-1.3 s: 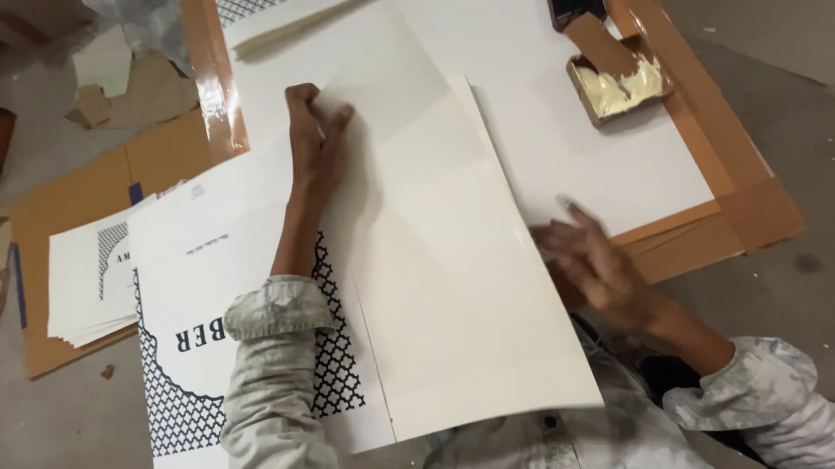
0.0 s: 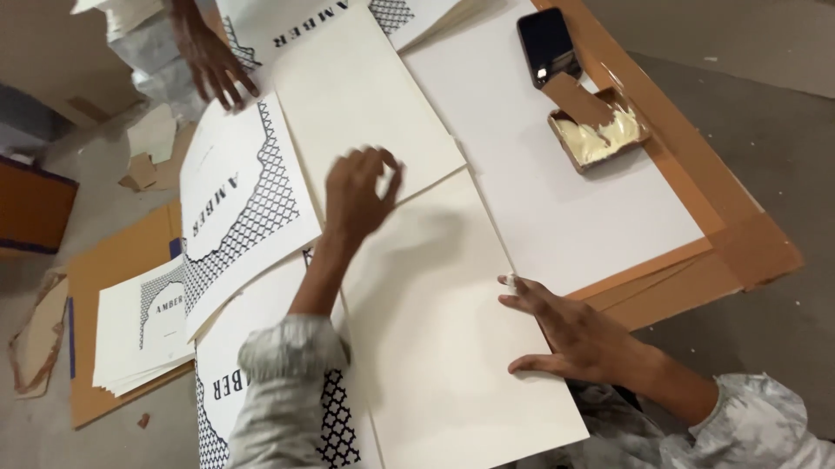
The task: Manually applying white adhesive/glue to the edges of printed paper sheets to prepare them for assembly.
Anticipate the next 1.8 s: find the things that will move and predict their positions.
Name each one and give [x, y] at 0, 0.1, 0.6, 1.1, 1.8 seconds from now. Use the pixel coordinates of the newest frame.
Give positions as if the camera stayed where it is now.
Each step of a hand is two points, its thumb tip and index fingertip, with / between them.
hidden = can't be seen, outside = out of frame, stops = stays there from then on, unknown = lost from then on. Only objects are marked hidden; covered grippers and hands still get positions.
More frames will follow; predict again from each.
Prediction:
left hand: [399, 168]/[390, 167] [425, 202]/[413, 195] [432, 210]/[418, 206] stops
right hand: [511, 376]/[518, 277] [511, 377]/[512, 280] [568, 204]/[590, 160] [566, 182]/[588, 157] [567, 184]/[585, 148]

